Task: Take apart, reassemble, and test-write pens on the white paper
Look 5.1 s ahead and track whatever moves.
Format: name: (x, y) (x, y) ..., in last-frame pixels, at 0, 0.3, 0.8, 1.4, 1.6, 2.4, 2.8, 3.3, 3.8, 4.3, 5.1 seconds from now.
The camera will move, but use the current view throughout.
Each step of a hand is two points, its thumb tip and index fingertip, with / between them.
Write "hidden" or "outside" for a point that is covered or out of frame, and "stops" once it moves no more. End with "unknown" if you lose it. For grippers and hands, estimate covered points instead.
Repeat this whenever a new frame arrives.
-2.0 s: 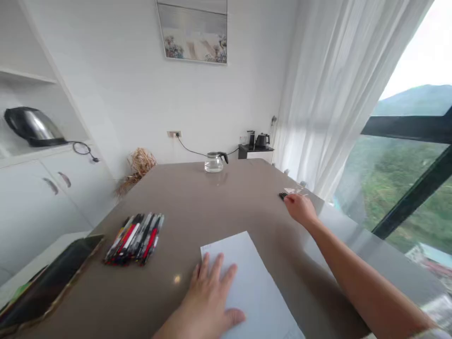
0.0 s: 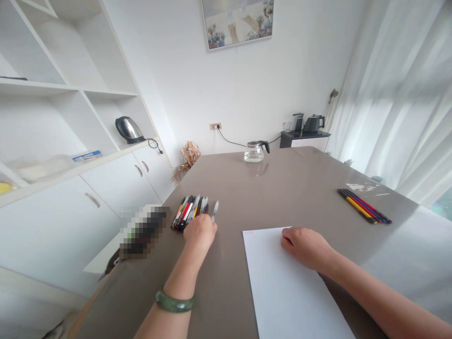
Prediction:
clear retractable pen barrel: (224, 206) (248, 202) (279, 220) (253, 221) (255, 222) (257, 223) (257, 223) (256, 221) stops
frosted pen grip and tip section: hidden hidden (279, 255) (274, 226) (278, 224) (280, 223) (280, 222) stops
right hand: (286, 237)/(293, 249) (282, 231)/(288, 244) (278, 232)/(272, 244) (287, 225)/(282, 237) (289, 221)/(288, 232) (291, 221)/(285, 225) (292, 220)/(286, 225) stops

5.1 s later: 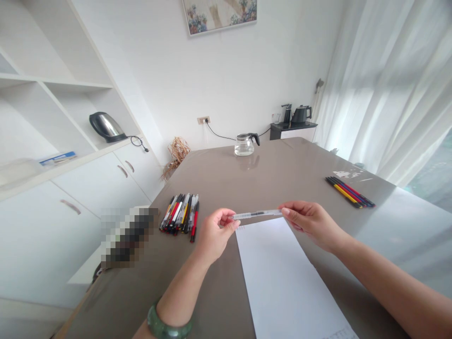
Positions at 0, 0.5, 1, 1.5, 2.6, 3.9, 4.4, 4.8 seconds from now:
clear retractable pen barrel: (245, 216) (246, 215) (240, 216) (235, 211) (247, 240) (220, 232) stops
frosted pen grip and tip section: (273, 212) (273, 212) (264, 224) (256, 239) (279, 209) (238, 212) stops
black ink refill: hidden hidden hidden hidden (261, 226) (219, 200) stops
left hand: (238, 221)/(236, 214) (233, 214)/(236, 229) (229, 212)/(233, 214) (247, 224)/(251, 221) (257, 236)/(262, 238) (222, 209)/(225, 208) stops
right hand: (285, 211)/(279, 215) (285, 211)/(280, 216) (274, 225)/(269, 229) (261, 242)/(260, 250) (281, 211)/(276, 213) (237, 209)/(239, 211) (234, 209)/(240, 210) (232, 207)/(239, 209)

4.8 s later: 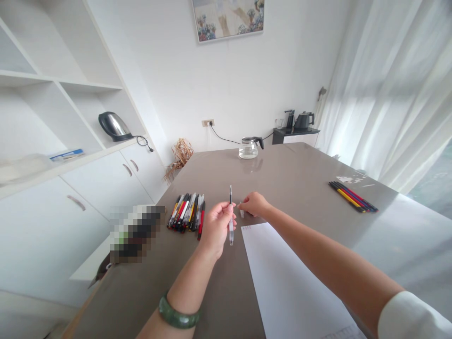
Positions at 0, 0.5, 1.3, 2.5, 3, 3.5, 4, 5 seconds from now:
clear retractable pen barrel: (232, 231) (238, 237) (239, 237) (232, 235) (243, 245) (243, 247) (244, 238) (246, 222)
small metal pen spring: (230, 189) (247, 197) (261, 193) (251, 208) stops
black ink refill: (230, 199) (245, 206) (249, 206) (236, 203) (254, 214) (267, 201) (265, 203) (262, 206)
left hand: (233, 206)/(236, 207) (244, 214)/(248, 215) (247, 215)/(250, 216) (238, 210)/(242, 212) (253, 220)/(258, 225) (253, 221)/(257, 225) (234, 208)/(239, 206) (248, 219)/(249, 217)
right hand: (239, 206)/(245, 209) (256, 202)/(251, 206) (264, 195)/(264, 201) (253, 199)/(255, 204) (257, 214)/(254, 220) (278, 192)/(276, 198) unknown

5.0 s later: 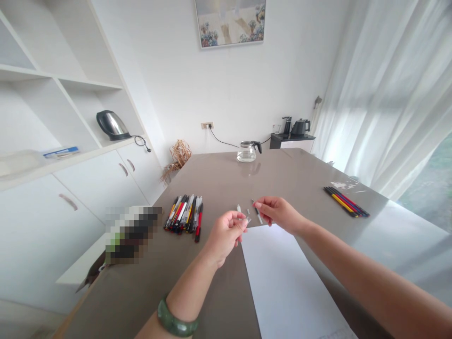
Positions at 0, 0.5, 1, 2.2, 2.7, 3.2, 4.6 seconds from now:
clear retractable pen barrel: (244, 224) (252, 218) (250, 218) (246, 216) (251, 229) (251, 231) (252, 225)
left hand: (246, 221)/(247, 219) (241, 213)/(246, 215) (242, 214)/(243, 210) (235, 210)/(235, 212) (259, 231)/(262, 235) (257, 228)/(259, 236) (253, 225)/(255, 233)
right hand: (258, 205)/(257, 211) (267, 214)/(264, 217) (265, 220)/(261, 222) (265, 224)/(260, 221) (264, 223)/(262, 230) (266, 223)/(260, 222) (265, 212)/(262, 213)

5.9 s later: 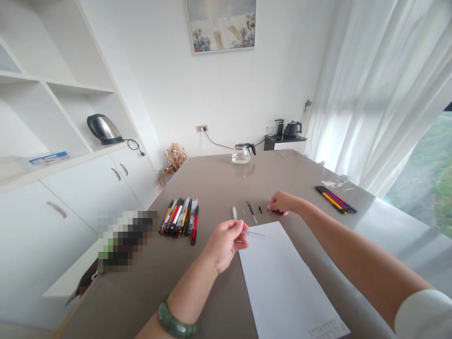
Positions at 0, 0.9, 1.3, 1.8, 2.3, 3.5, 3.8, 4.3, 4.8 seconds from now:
clear retractable pen barrel: (240, 224) (252, 227) (259, 220) (285, 209) (284, 209) (283, 203) stops
left hand: (244, 221)/(247, 230) (245, 222)/(246, 224) (248, 223)/(253, 228) (251, 248)/(242, 239) (253, 254)/(239, 246) (247, 255)/(236, 245) (258, 257)/(255, 243) (263, 290)/(270, 255) (262, 291)/(269, 256)
right hand: (268, 210)/(274, 212) (262, 230)/(257, 228) (268, 213)/(267, 216) (282, 204)/(286, 209) (279, 203)/(286, 210) (272, 257)/(277, 251) (274, 250)/(278, 250) (274, 244)/(277, 249) (275, 239)/(279, 247)

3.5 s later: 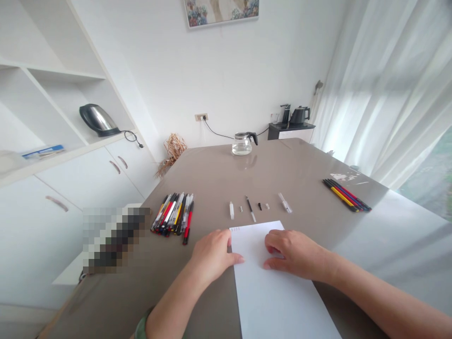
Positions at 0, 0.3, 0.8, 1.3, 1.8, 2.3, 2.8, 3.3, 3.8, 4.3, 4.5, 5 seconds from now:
clear retractable pen barrel: (285, 202) (285, 202) (285, 202) (285, 202) (285, 202) (285, 194) (263, 257) (270, 264) (237, 227) (233, 228) (234, 228) (239, 233)
small white pen clicker piece: (268, 205) (268, 205) (268, 205) (268, 205) (268, 205) (268, 205) (268, 205) (268, 205) (268, 205) (267, 207) (266, 206) (260, 196)
left hand: (241, 261)/(230, 249) (252, 267)/(250, 249) (257, 306)/(267, 264) (256, 307)/(266, 264) (257, 309)/(266, 262) (256, 308)/(265, 262) (261, 260)/(271, 249) (264, 264)/(273, 254) (237, 225)/(243, 227) (233, 223)/(240, 226) (234, 223)/(241, 226) (239, 228)/(247, 230)
right hand: (270, 265)/(276, 257) (272, 257)/(277, 256) (273, 250)/(276, 254) (274, 245)/(278, 252) (288, 202)/(294, 209) (288, 203)/(294, 208) (269, 259)/(270, 254) (268, 261)/(268, 257) (285, 211)/(283, 215) (269, 204)/(270, 207) (267, 206)/(269, 208) (267, 200)/(264, 200)

